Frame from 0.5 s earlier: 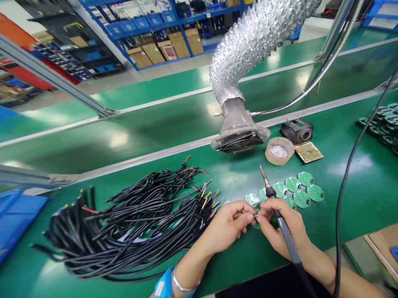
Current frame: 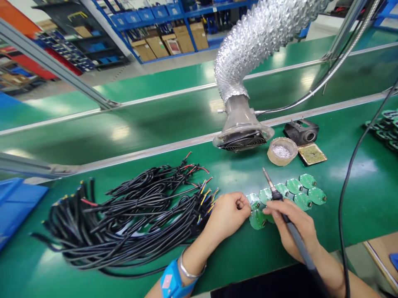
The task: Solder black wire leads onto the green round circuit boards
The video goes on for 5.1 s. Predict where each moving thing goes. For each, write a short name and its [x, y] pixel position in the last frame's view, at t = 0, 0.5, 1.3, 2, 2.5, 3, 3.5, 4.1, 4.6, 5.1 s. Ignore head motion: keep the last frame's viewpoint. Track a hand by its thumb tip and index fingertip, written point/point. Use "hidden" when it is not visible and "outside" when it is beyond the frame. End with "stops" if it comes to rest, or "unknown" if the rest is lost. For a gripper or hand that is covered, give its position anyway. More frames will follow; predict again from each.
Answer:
soldering iron: [292, 229] [297, 229] [299, 224] [298, 219] [295, 231] [304, 227] [304, 228] [308, 233] [297, 233] [291, 242]
right hand: [273, 216]/[266, 205] [279, 212]/[272, 199] [279, 217]/[273, 209] [279, 214]/[272, 206] [280, 226]/[272, 215] [285, 222]/[278, 210] [286, 222]/[279, 211] [289, 228]/[283, 217] [278, 225]/[273, 216] [275, 230]/[269, 219]

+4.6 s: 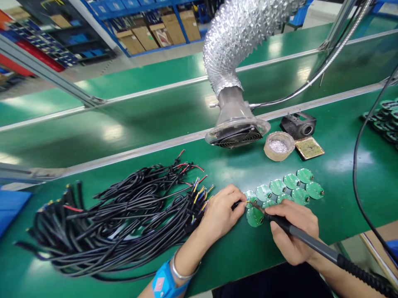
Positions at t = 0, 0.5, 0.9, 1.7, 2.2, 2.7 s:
soldering iron: [295, 232] [289, 241] [287, 252] [300, 242] stops
right hand: [276, 223]/[270, 214] [272, 229]/[266, 218] [273, 237]/[266, 227] [284, 234]/[276, 223] [281, 231]/[272, 220] [281, 232]/[273, 220]

